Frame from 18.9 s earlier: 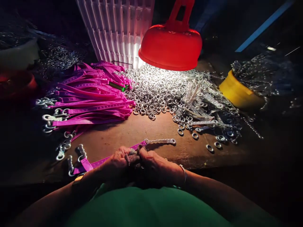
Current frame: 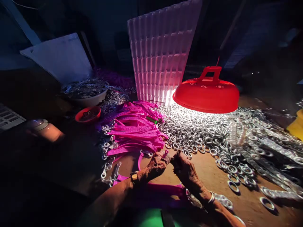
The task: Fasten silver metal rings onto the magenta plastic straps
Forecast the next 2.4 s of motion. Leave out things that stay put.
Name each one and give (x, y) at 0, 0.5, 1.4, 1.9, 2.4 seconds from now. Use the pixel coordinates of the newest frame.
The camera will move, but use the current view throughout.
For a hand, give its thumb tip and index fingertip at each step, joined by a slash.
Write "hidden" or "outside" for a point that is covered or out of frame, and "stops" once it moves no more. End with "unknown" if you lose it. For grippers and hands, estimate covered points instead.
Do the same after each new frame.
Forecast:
silver metal chain with ring: hidden (189, 156) (172, 151) (170, 150) (167, 154)
right hand: (173, 163)/(175, 162) (185, 131)/(183, 136) (172, 156)/(173, 155) (169, 153)/(172, 155) (169, 152)/(170, 156)

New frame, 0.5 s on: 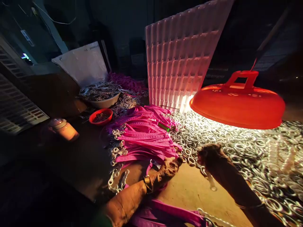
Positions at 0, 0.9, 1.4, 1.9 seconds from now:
silver metal chain with ring: (210, 178) (188, 168) (185, 167) (182, 171)
right hand: (206, 146)/(203, 151) (188, 174)/(188, 172) (185, 170)/(188, 172) (184, 169)/(185, 173)

